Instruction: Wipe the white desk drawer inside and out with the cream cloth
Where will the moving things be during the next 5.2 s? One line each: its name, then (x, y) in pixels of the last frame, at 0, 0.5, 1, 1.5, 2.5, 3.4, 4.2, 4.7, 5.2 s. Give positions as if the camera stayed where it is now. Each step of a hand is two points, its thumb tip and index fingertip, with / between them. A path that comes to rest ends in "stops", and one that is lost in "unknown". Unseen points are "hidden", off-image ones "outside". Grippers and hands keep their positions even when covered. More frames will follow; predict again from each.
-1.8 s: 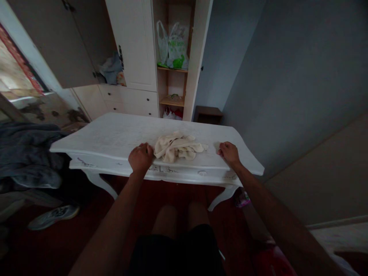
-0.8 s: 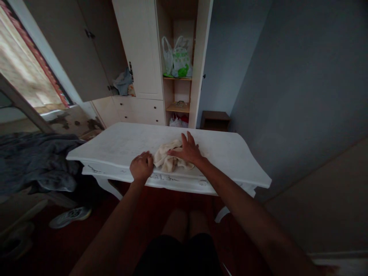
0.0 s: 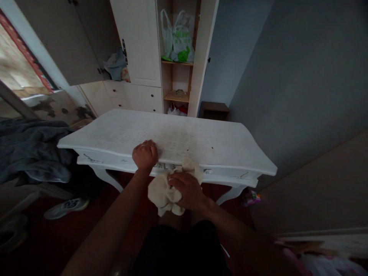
cream cloth: (171, 189) (170, 176) (178, 182) (215, 185) (183, 181) (219, 192) (226, 130) (218, 139) (218, 139)
left hand: (152, 145)/(155, 143) (153, 145)/(156, 144) (153, 145)/(156, 144) (153, 145)/(156, 144) (154, 145)/(156, 145) (154, 146)/(156, 145) (153, 146)/(156, 144) (155, 145)/(155, 144) (158, 138)/(155, 139)
right hand: (172, 191)/(168, 183) (166, 177)/(161, 175) (177, 185)/(170, 180) (216, 189)/(209, 181) (188, 178)/(188, 168) (221, 192)/(217, 181) (225, 134)/(226, 124) (236, 134)/(234, 130) (257, 136)/(260, 147)

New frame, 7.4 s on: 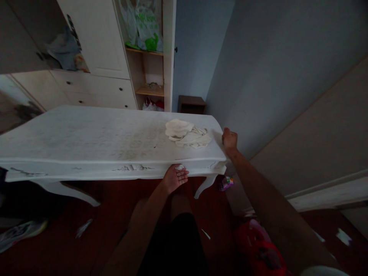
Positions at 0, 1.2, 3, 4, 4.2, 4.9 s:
cream cloth: (187, 133) (187, 133) (187, 133) (177, 136) (171, 153) (188, 176)
white desk drawer: (179, 168) (177, 183) (181, 210) (183, 209) (183, 209) (184, 204)
left hand: (179, 166)/(185, 168) (182, 188)/(184, 203) (187, 254)/(189, 249) unknown

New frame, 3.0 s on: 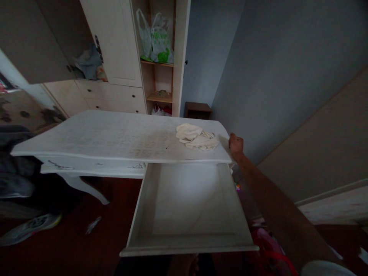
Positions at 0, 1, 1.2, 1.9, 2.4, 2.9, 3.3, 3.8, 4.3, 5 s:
cream cloth: (196, 137) (186, 139) (181, 153) (196, 177) (163, 178) (159, 218) (172, 222) (210, 217) (212, 213) (203, 171)
right hand: (231, 134)/(231, 142) (185, 142)/(186, 138) (182, 158)/(180, 149) (194, 171)/(199, 168) (154, 177)/(157, 172) (155, 225)/(151, 221) (172, 229)/(168, 229) (217, 229)/(203, 211) (219, 210)/(210, 202) (206, 173)/(205, 167)

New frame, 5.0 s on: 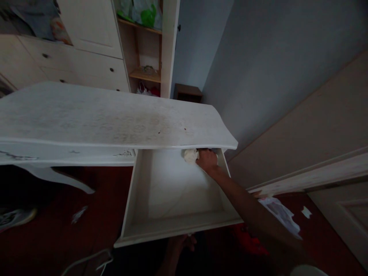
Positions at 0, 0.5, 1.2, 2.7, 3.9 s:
cream cloth: (197, 156) (155, 159) (150, 193) (199, 179) (145, 229)
white desk drawer: (179, 193) (185, 191) (186, 190) (185, 189) (187, 187)
left hand: (186, 232)/(194, 234) (186, 231)/(194, 234) (184, 232)/(195, 233) (184, 233)/(194, 236) (185, 233)/(188, 246)
right hand: (200, 158)/(199, 153) (158, 159)/(157, 153) (148, 200)/(145, 196) (201, 179)/(196, 162) (148, 235)/(130, 231)

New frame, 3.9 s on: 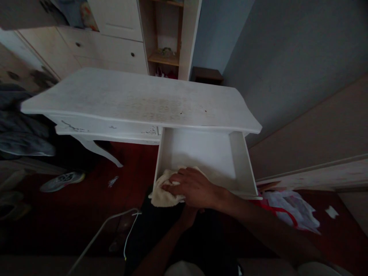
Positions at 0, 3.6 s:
cream cloth: (171, 188) (183, 145)
right hand: (174, 193)/(161, 188) (182, 153)/(176, 143)

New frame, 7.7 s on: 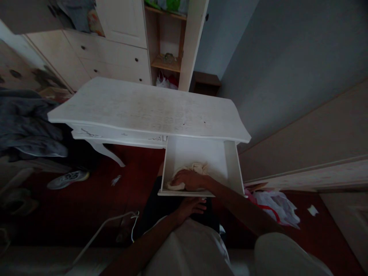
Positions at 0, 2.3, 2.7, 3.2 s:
cream cloth: (187, 176) (206, 188) (228, 184) (224, 160)
right hand: (185, 185)/(171, 188) (204, 198)/(198, 184) (235, 192)/(223, 184) (220, 155)/(216, 155)

